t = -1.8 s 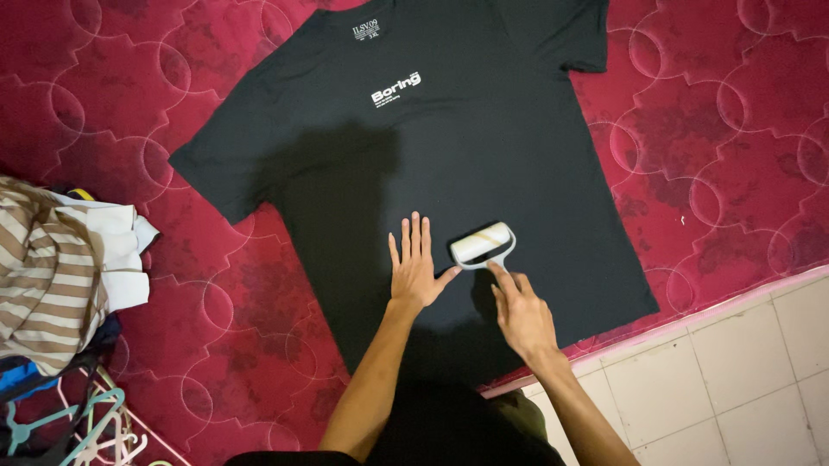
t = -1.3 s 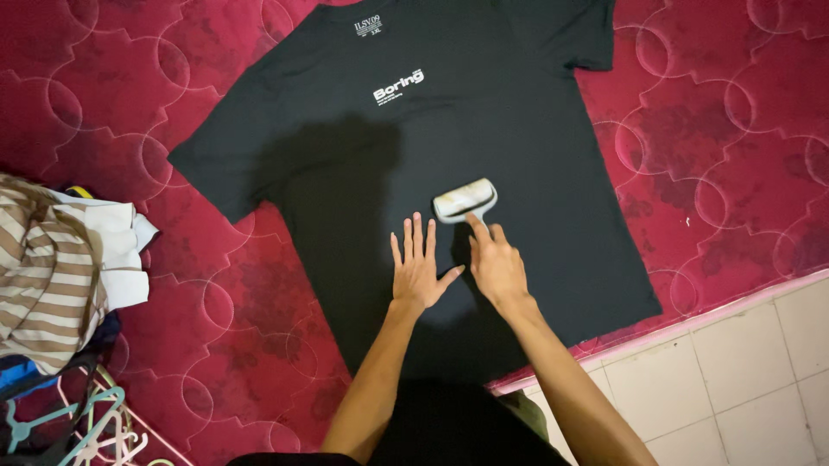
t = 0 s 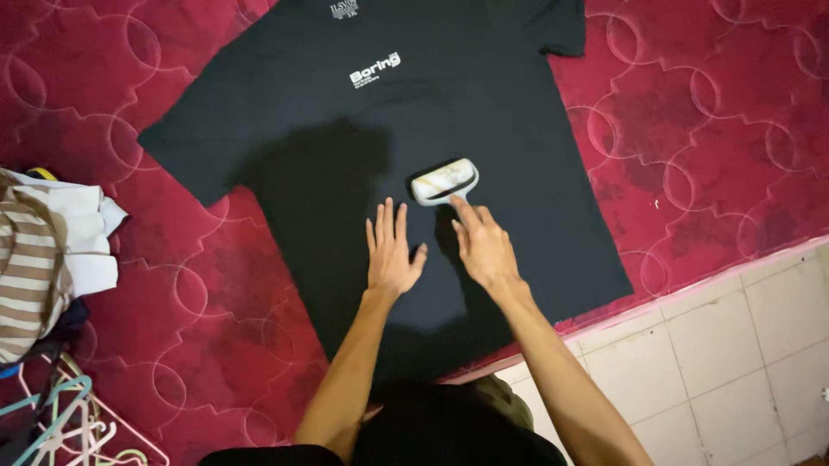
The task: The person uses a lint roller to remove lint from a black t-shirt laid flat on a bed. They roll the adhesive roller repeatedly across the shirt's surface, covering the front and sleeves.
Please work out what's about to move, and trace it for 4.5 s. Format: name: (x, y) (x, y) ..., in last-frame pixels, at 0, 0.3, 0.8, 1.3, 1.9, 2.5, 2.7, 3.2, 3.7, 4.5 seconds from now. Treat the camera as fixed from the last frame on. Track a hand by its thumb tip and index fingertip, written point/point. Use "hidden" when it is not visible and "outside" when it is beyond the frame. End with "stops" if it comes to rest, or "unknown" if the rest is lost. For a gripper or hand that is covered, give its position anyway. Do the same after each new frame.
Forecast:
white lint roller with grey handle: (446, 186) (452, 208) (457, 224) (474, 251) (479, 266) (489, 284) (496, 296) (509, 325) (503, 308) (520, 347)
left hand: (424, 247)/(400, 205) (407, 237)/(409, 198) (407, 218)/(428, 185) (417, 213)/(429, 184) (443, 218)/(444, 186) (459, 241)/(457, 216) (458, 243)/(458, 216) (458, 251)/(460, 219) (458, 291)/(465, 264) (457, 292)/(462, 264)
right hand: (457, 224)/(453, 198) (460, 245)/(457, 218) (466, 266)/(464, 235) (481, 294)/(480, 264) (489, 309)/(487, 281) (499, 327)/(497, 298) (505, 341)/(506, 311) (516, 371)/(518, 340) (511, 350)/(510, 322) (530, 394)/(530, 362)

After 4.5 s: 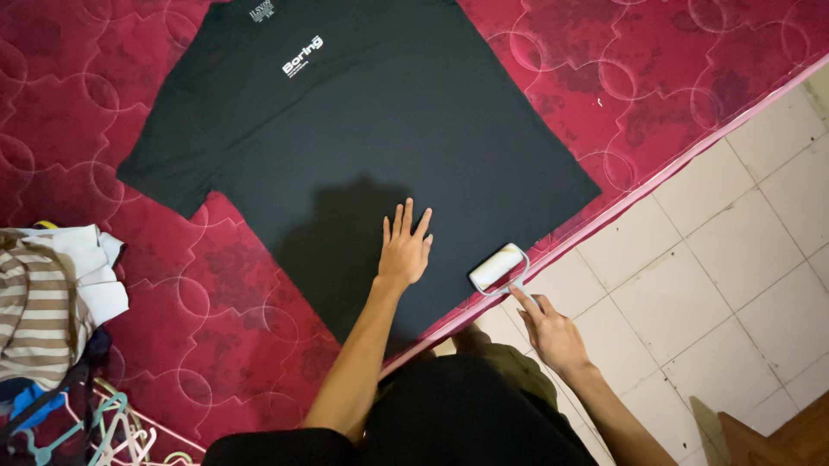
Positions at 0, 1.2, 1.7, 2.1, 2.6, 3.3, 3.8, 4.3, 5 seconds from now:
white lint roller with grey handle: (501, 273) (435, 209) (437, 196) (426, 181) (410, 165) (396, 137) (378, 105) (353, 73) (336, 46)
left hand: (430, 238)/(428, 210) (447, 246)/(441, 228) (454, 220)/(442, 219) (438, 204)/(432, 204) (420, 185)/(403, 183) (418, 154)/(400, 149) (399, 121)/(382, 116) (370, 86)/(353, 83) (352, 60)/(336, 56)
right hand: (522, 316)/(514, 284) (453, 244)/(460, 213) (459, 233)/(460, 201) (462, 207)/(448, 203) (469, 138)/(468, 127) (449, 140)/(436, 105) (447, 137)/(434, 102) (442, 131)/(432, 95) (414, 76)/(408, 45)

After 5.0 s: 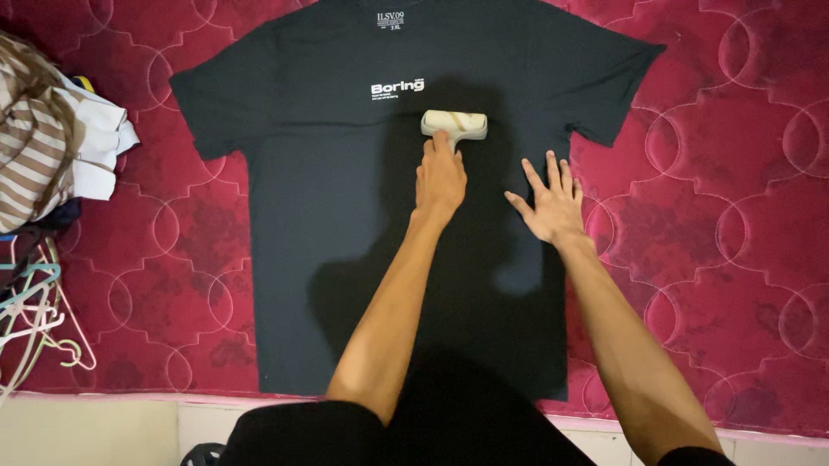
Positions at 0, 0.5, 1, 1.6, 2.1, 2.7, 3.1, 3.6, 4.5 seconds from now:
white lint roller with grey handle: (453, 128) (453, 210) (455, 240) (463, 184) (474, 143) (475, 136) (461, 216) (458, 222) (448, 275)
left hand: (458, 153)/(447, 137) (458, 244)/(443, 223) (461, 275)/(451, 256) (473, 212)/(461, 196) (483, 169)/(469, 149) (484, 167)/(467, 146) (472, 247)/(455, 224) (470, 255)/(457, 232) (454, 310)/(445, 286)
right hand: (508, 196)/(527, 160) (508, 201)/(527, 159) (510, 202)/(528, 162) (514, 199)/(525, 163) (518, 247)/(535, 219) (513, 284)/(526, 258) (508, 269)/(517, 240) (500, 234)/(500, 206) (497, 254)/(502, 223)

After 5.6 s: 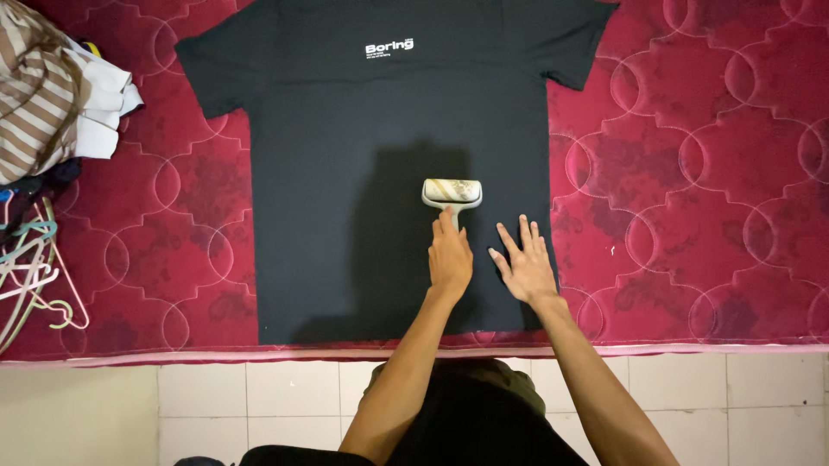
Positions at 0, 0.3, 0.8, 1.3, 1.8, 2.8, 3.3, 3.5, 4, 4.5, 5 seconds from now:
white lint roller with grey handle: (451, 198) (450, 203) (446, 224) (443, 248) (446, 192) (445, 222) (444, 238) (445, 242) (449, 212) (451, 218) (446, 245)
left hand: (464, 230)/(450, 208) (461, 236)/(448, 213) (457, 256)/(445, 234) (452, 283)/(440, 260) (459, 224)/(445, 202) (455, 256)/(444, 233) (453, 272)/(441, 248) (453, 275)/(441, 251) (460, 243)/(445, 220) (459, 252)/(449, 229) (452, 281)/(444, 258)
right hand: (492, 253)/(501, 223) (489, 247)/(498, 217) (491, 265)/(504, 235) (479, 284)/(508, 241) (481, 298)/(512, 253) (486, 306)/(511, 260) (484, 297)/(509, 249) (473, 303)/(495, 257) (459, 327)/(478, 282) stops

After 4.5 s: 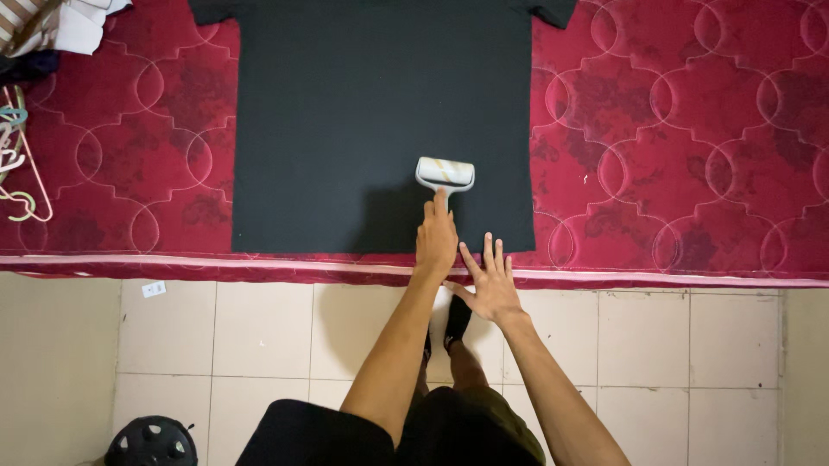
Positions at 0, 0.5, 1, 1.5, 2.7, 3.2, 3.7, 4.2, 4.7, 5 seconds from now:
white lint roller with grey handle: (444, 179) (438, 206) (428, 240) (431, 230) (459, 193) (456, 227) (451, 259) (457, 232) (462, 165) (459, 141)
left hand: (451, 212)/(442, 190) (442, 243)/(435, 219) (433, 276)/(423, 250) (439, 266)/(423, 241) (468, 230)/(459, 198) (463, 267)/(455, 234) (455, 299)/(449, 265) (460, 270)/(450, 238) (470, 199)/(460, 170) (468, 173)/(456, 144)
right hand: (447, 287)/(464, 242) (451, 287)/(462, 244) (447, 284)/(461, 247) (477, 264)/(493, 232) (481, 275)/(489, 237) (481, 275)/(491, 241) (482, 280)/(490, 250) (484, 279)/(489, 251) (487, 276)/(490, 256) (489, 274)/(490, 257)

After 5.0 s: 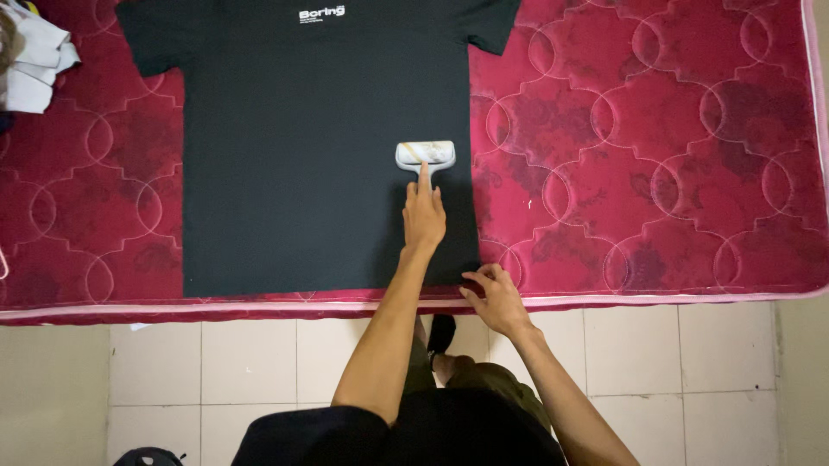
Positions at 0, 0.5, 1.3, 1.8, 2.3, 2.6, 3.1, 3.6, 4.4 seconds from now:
white lint roller with grey handle: (425, 158) (426, 172) (433, 239) (434, 267) (435, 289) (427, 286) (422, 219) (428, 201) (442, 143)
left hand: (437, 190)/(423, 161) (438, 205)/(425, 173) (444, 275)/(432, 244) (444, 306)/(431, 273) (441, 330)/(431, 296) (429, 325)/(422, 292) (429, 255)/(418, 223) (435, 232)/(425, 201) (451, 170)/(441, 143)
right hand: (464, 292)/(466, 274) (464, 292)/(465, 275) (463, 300)/(468, 275) (466, 301)/(470, 271) (461, 304)/(468, 274) (461, 297)/(468, 276) (458, 248)/(460, 226) (452, 262)/(457, 240) (458, 266)/(465, 248)

